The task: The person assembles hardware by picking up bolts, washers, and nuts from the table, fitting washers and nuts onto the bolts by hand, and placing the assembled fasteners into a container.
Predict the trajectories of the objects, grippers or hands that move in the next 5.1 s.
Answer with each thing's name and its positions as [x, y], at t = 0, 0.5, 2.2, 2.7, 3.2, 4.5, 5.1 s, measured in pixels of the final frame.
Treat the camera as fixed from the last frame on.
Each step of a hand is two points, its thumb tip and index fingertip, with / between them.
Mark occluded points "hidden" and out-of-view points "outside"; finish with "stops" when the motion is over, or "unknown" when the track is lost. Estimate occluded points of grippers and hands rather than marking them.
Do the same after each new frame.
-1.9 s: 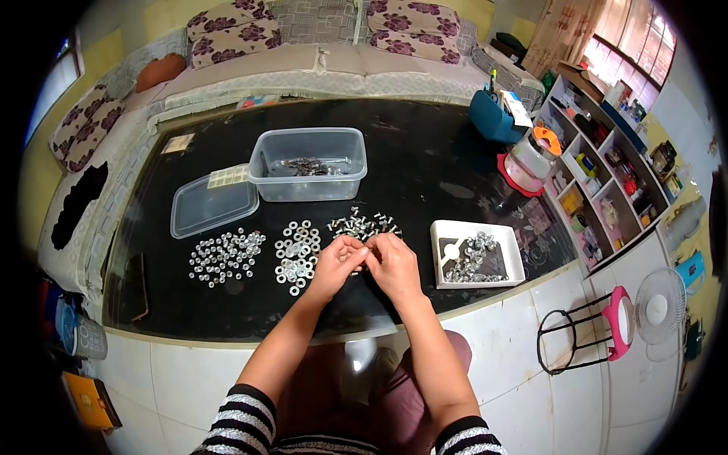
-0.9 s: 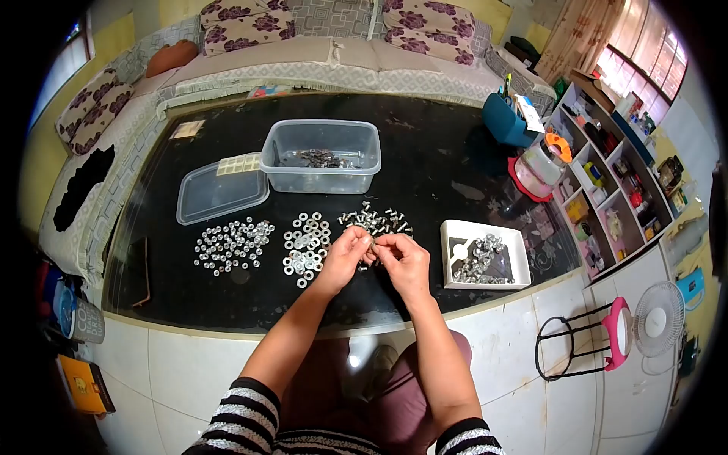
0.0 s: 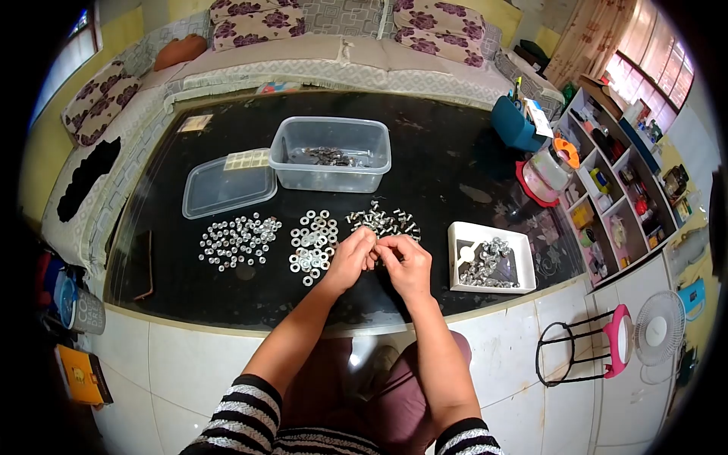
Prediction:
small silver bolt: [375, 242] [376, 243] [373, 245] [377, 245] [374, 245] [355, 263] [342, 267]
small silver nut: [375, 241] [374, 242] [369, 244] hidden hidden [352, 264] [351, 259]
left hand: [368, 233]/[374, 247] [368, 233]/[373, 247] [367, 232]/[369, 248] [372, 234]/[373, 253] [370, 234]/[370, 253] [353, 251]/[351, 267] [338, 260]/[331, 271]

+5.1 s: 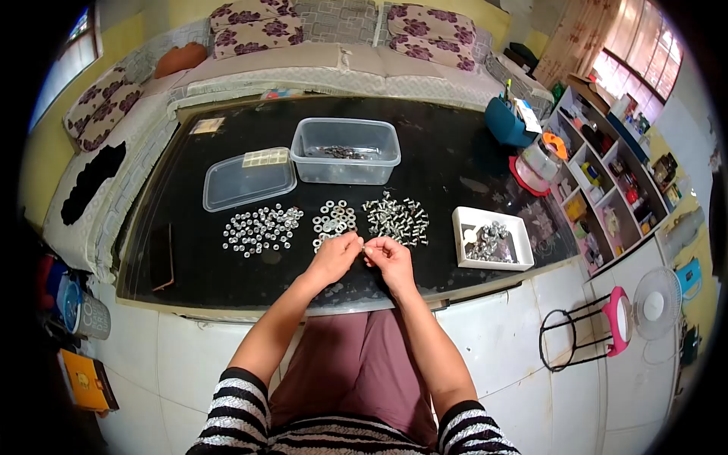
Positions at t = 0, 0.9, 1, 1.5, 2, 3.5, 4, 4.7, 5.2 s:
left hand: [361, 239]/[353, 251] [368, 234]/[361, 242] [370, 233]/[365, 235] [369, 236]/[366, 238] [370, 236]/[369, 234] [373, 240]/[370, 234] [370, 237]/[368, 235] [369, 237]/[364, 241] [359, 231]/[357, 226]
right hand: [367, 247]/[366, 247] [376, 240]/[375, 239] stops

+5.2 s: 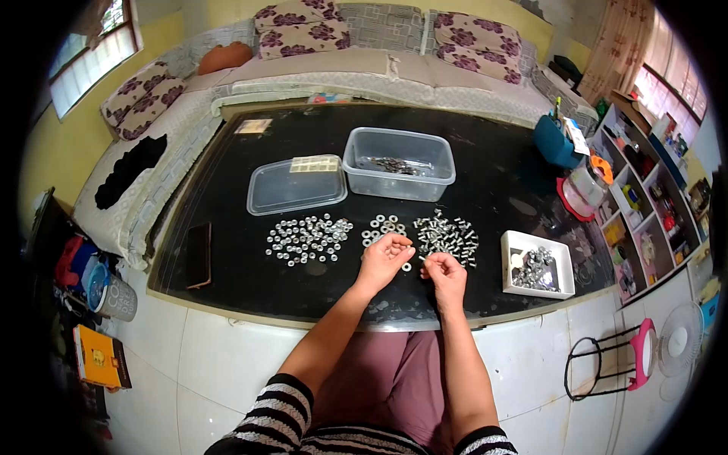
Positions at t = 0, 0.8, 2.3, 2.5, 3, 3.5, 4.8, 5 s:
small silver bolt: [422, 258] [422, 260] [420, 259] [420, 258] [531, 254] [482, 236] hidden hidden
small silver nut: [411, 249] [302, 244] hidden hidden hidden hidden hidden hidden
left hand: [410, 250]/[408, 244] [302, 249]/[301, 240] [402, 254]/[404, 245] [404, 252]/[406, 244] [440, 250]/[442, 245] [432, 250]/[434, 246] stops
right hand: [427, 260]/[427, 259] [428, 260]/[427, 260] [426, 259]/[425, 259] [424, 260]/[424, 259] [536, 254]/[535, 255] [489, 235]/[489, 236] [539, 257]/[538, 254] [540, 261]/[541, 259]

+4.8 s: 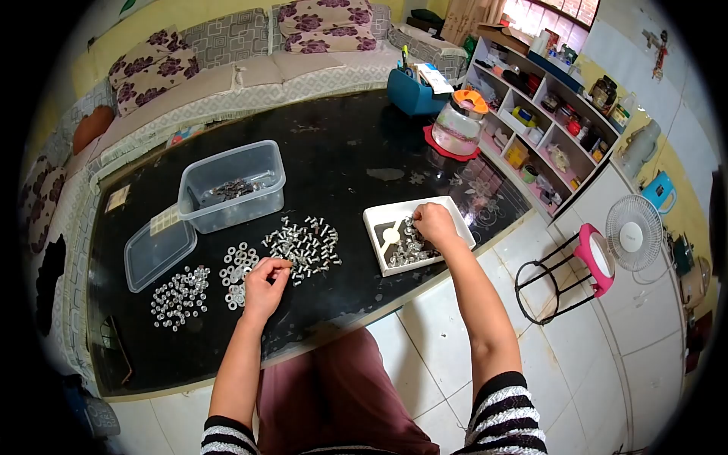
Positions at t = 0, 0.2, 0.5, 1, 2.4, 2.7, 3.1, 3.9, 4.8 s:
small silver bolt: hidden [414, 222] [369, 224] [287, 269] stops
right hand: [418, 222]/[417, 219] [420, 226]/[421, 222] [378, 225]/[380, 222] [288, 271]/[289, 264] stops

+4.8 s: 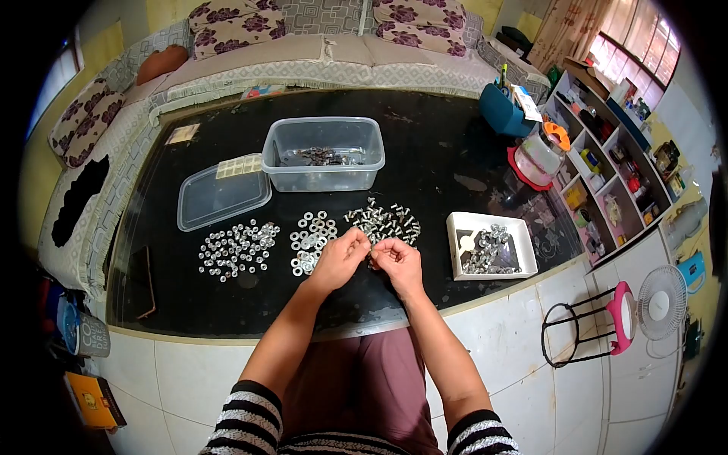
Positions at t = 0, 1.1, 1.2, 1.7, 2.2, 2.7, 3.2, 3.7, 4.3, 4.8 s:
small silver bolt: [371, 249] [371, 248] [371, 248] [372, 248] [371, 248] [370, 249] [371, 255] [349, 266] [338, 269] [338, 271]
small silver nut: hidden hidden hidden hidden hidden [368, 243] [359, 236] [273, 260] [217, 263] hidden
flat silver washer: hidden hidden hidden hidden hidden hidden [369, 255] [347, 266] [335, 269] [335, 270]
left hand: [366, 241]/[362, 248] [367, 241]/[362, 249] [369, 243]/[363, 251] [369, 244]/[363, 250] [366, 245]/[359, 250] [369, 242]/[359, 252] [359, 236]/[355, 248] [277, 266]/[273, 257] [218, 269]/[214, 259] [274, 273]/[271, 258]
right hand: [373, 252]/[374, 250] [372, 252]/[374, 250] [373, 252]/[374, 250] [373, 252]/[373, 251] [372, 253]/[374, 251] [372, 253]/[372, 252] [377, 251]/[376, 249] [353, 264]/[352, 263] [344, 268]/[343, 267] [342, 271]/[342, 269]

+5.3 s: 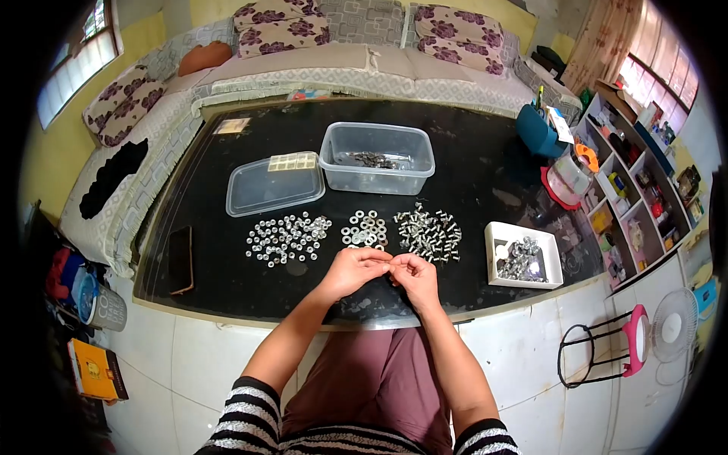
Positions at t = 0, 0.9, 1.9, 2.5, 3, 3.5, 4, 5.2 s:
small silver bolt: [391, 263] [397, 261] [437, 260] [442, 259] hidden hidden hidden hidden
flat silver washer: [384, 255] [381, 239] hidden hidden hidden hidden hidden hidden
bolt with washer and nut: hidden hidden hidden hidden hidden [452, 247] [401, 253] [398, 255]
left hand: [387, 266]/[390, 258] [380, 245]/[381, 234] [386, 243]/[388, 237] [385, 245]/[388, 239] [385, 245]/[388, 239] [397, 260]/[398, 247] [397, 256]/[398, 250] [395, 251]/[390, 250]
right hand: [391, 265]/[390, 263] [403, 262]/[403, 260] [441, 261]/[440, 261] [447, 261]/[449, 261] [510, 253]/[512, 255] [454, 252]/[455, 245] [408, 255]/[406, 249] [401, 255]/[399, 253]

